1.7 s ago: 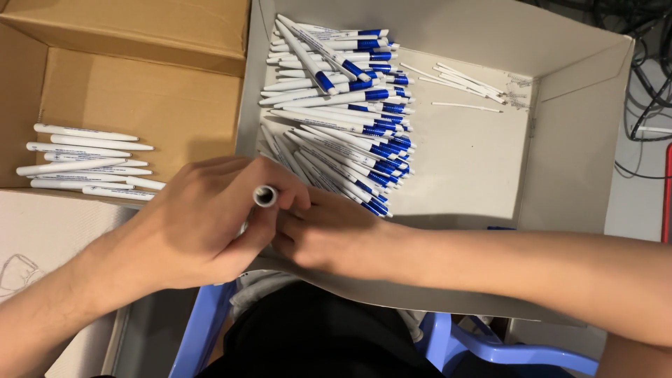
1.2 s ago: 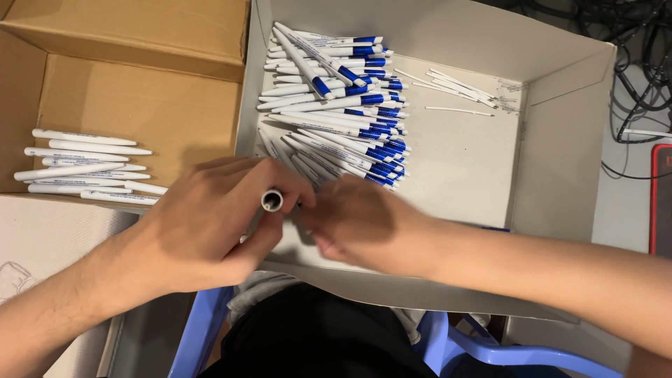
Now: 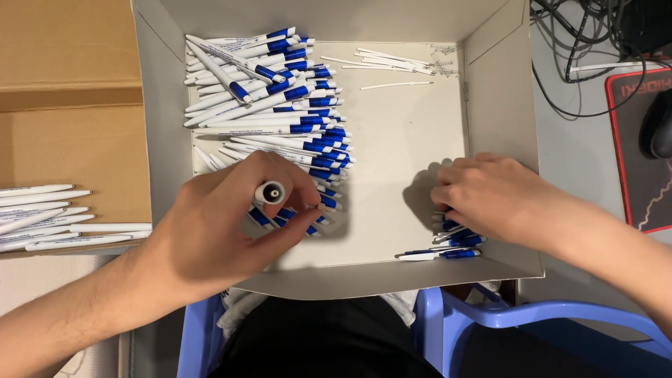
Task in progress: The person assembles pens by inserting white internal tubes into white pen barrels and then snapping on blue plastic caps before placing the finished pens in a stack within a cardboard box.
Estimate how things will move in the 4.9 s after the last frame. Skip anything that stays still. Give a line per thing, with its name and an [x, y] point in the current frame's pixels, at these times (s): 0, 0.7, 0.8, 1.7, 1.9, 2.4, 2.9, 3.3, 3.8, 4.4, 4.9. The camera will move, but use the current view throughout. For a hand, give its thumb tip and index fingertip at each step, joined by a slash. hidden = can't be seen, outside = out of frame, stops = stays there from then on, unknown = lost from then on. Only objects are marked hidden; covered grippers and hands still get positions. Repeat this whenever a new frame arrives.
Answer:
white pen barrel: [268, 195] [271, 178] [272, 183] [307, 193] [312, 188] [325, 186] [328, 189] [330, 185] [339, 206] [299, 177] [335, 188]
blue pen cap: [449, 210] [463, 175] [459, 174] [375, 204] [375, 205] [376, 201] [379, 201] [378, 201] [382, 201] [396, 192] [389, 191]
left hand: [312, 212]/[294, 200] [318, 203]/[273, 210] [322, 204]/[289, 205] [340, 197]/[344, 187] [337, 198]/[341, 188] [342, 193]/[339, 183] [347, 197]/[339, 183] [344, 194]/[331, 192] [344, 206]/[355, 195] [330, 195]/[306, 194] [334, 199]/[341, 183]
right hand: [451, 216]/[448, 208] [442, 181]/[435, 172] [432, 183]/[424, 171] [363, 212]/[360, 195] [365, 214]/[361, 199] [366, 212]/[364, 193] [368, 210]/[367, 192] [367, 211]/[366, 192] [372, 209]/[368, 193] [385, 196]/[372, 186] [379, 200]/[376, 190]

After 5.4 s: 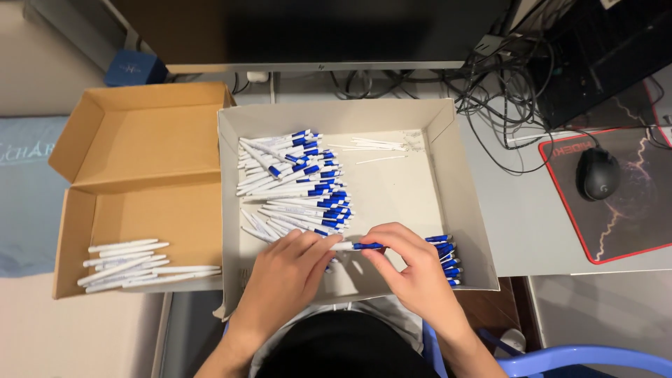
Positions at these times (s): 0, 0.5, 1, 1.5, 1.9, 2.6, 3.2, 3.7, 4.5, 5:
white pen barrel: [332, 247] [332, 247] [331, 248] [334, 254] [335, 264] [335, 263] [332, 258] [333, 257] [334, 261] [336, 265]
blue pen cap: [369, 247] [367, 246] [366, 246] [366, 251] [356, 264] [359, 259] [356, 256] [358, 258] [360, 260] [358, 266]
left hand: [329, 255]/[337, 239] [329, 254]/[337, 239] [326, 254]/[334, 239] [332, 261]/[339, 246] [342, 268]/[345, 252] [344, 267]/[341, 254] [344, 270]/[343, 246] [337, 262]/[337, 252] [342, 271]/[341, 254] [339, 269]/[336, 264]
right hand: [364, 253]/[361, 245] [362, 252]/[359, 244] [363, 252]/[359, 245] [358, 258]/[355, 250] [358, 255]/[373, 281] [360, 259]/[365, 276] [360, 260]/[357, 257] [354, 267]/[351, 254] [359, 266]/[358, 259] [354, 275]/[351, 258]

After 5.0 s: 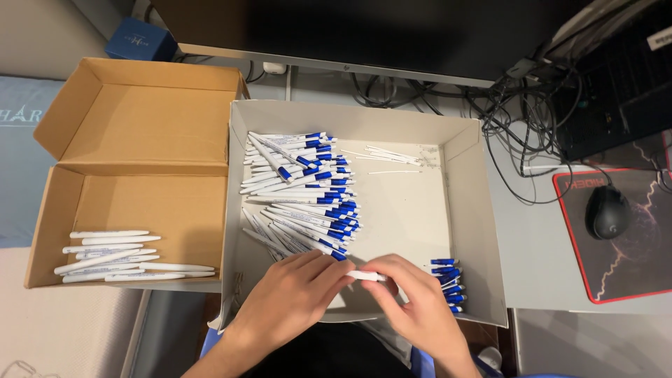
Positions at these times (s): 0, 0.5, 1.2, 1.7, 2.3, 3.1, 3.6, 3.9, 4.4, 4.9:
white pen barrel: [346, 273] [338, 272] [344, 259] [318, 186] hidden hidden hidden hidden hidden hidden
blue pen cap: [369, 276] [375, 272] [375, 257] [352, 188] hidden hidden hidden hidden hidden hidden
thin white ink tube: [396, 172] [396, 172] [396, 172] [396, 172] [388, 175] [414, 154] [420, 144] [397, 212] [390, 216] [391, 228]
left hand: [349, 277]/[346, 272] [335, 280]/[340, 270] [331, 262]/[341, 253] [312, 197]/[308, 182] [275, 209]/[269, 214] [231, 280]/[227, 297] [221, 278]/[234, 302] [320, 243]/[316, 225] [318, 230]/[332, 224] [315, 236]/[321, 230]
right hand: [364, 284]/[361, 266] [370, 290]/[369, 256] [383, 255]/[395, 272] [405, 181]/[395, 218] [401, 182]/[405, 175] [432, 156]/[434, 160] [436, 148]/[444, 158] [376, 220]/[379, 229] [380, 221]/[353, 210] [385, 238]/[375, 230]

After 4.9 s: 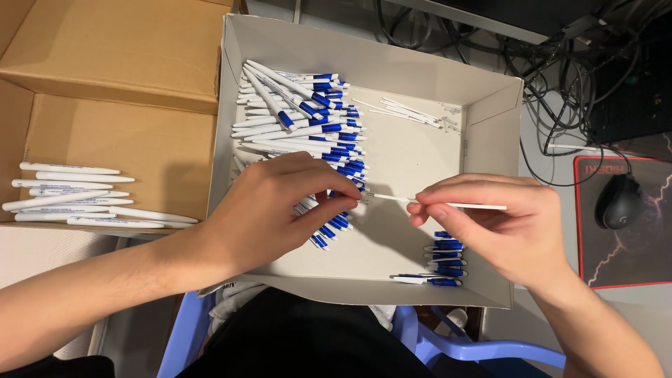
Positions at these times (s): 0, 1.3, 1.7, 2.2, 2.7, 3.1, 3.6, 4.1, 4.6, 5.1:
thin white ink tube: [439, 203] [416, 219] [438, 207] [478, 231] [485, 231] [465, 222] hidden hidden hidden hidden
white pen barrel: [55, 200] hidden hidden [360, 228] [388, 226] [406, 230] [388, 217] [346, 202] [314, 199] [261, 201]
blue pen cap: [446, 234] hidden hidden hidden hidden hidden hidden [470, 223] hidden hidden
left hand: [353, 202]/[359, 196] [150, 119]/[156, 120] [102, 163]/[111, 157] [319, 244]/[314, 236] [344, 229]/[352, 231] [363, 239]/[371, 234] [373, 232]/[396, 202] [332, 226]/[338, 204] [313, 216]/[318, 218] [290, 215]/[279, 218]
right hand: [430, 212]/[420, 202] [414, 220]/[400, 219] [438, 213]/[428, 216] [472, 238]/[463, 234] [468, 234]/[456, 235] [449, 230]/[435, 216] [478, 225]/[466, 198] [477, 223]/[479, 221] [414, 236]/[399, 229] [316, 244]/[325, 253]

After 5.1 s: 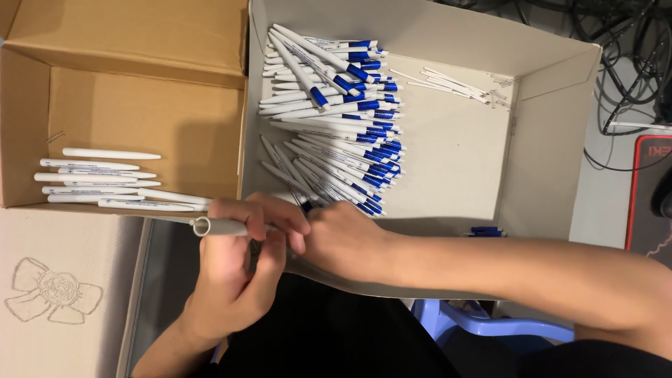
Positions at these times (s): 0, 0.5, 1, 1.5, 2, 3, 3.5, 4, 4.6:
white pen barrel: [227, 227] [231, 225] [246, 221] [249, 221] [252, 218] [362, 253] [342, 234] [345, 226] [371, 228]
blue pen cap: hidden hidden hidden hidden [383, 195] [451, 237] [453, 232] [434, 233] [421, 236]
left hand: [270, 231]/[255, 238] [275, 226]/[252, 235] [289, 227]/[262, 229] [291, 227]/[266, 233] [292, 219]/[265, 228] [396, 254]/[373, 249] [384, 231]/[372, 231] [380, 225]/[384, 217] [398, 234]/[393, 228]
right hand: [313, 240]/[321, 251] [326, 215]/[318, 232] [301, 210]/[308, 236] [282, 217]/[293, 224] [394, 199]/[373, 186] [421, 234]/[412, 237] [445, 239]/[433, 188] [426, 234]/[426, 225] [416, 245]/[414, 229]

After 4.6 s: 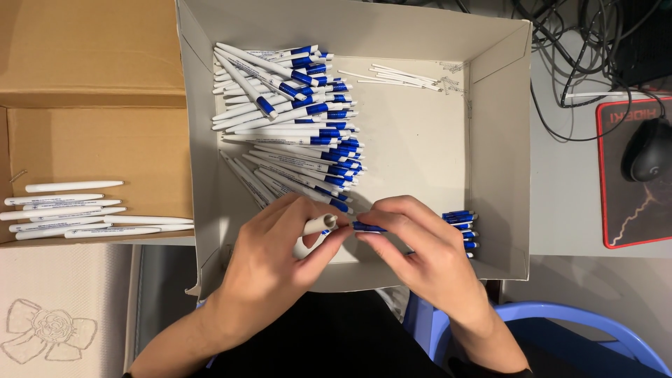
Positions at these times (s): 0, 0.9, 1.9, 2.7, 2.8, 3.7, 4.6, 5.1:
white pen barrel: [316, 226] [331, 228] [313, 212] [348, 224] [350, 225] [349, 225] [355, 232] [355, 229]
blue pen cap: [369, 227] [368, 222] [402, 212] [382, 226] stops
left hand: [345, 228]/[337, 222] [333, 227]/[325, 228] [317, 222]/[314, 203] [345, 229]/[350, 212] [346, 230]/[350, 213] [347, 232]/[356, 216] [360, 241]/[360, 222] [358, 240]/[366, 214]
right hand: [364, 237]/[362, 222] [357, 233]/[362, 211] [392, 217]/[391, 202] [383, 231]/[374, 214] [381, 232]/[373, 214] [388, 228]/[383, 217] [384, 229]/[386, 230] [385, 232]/[381, 223]

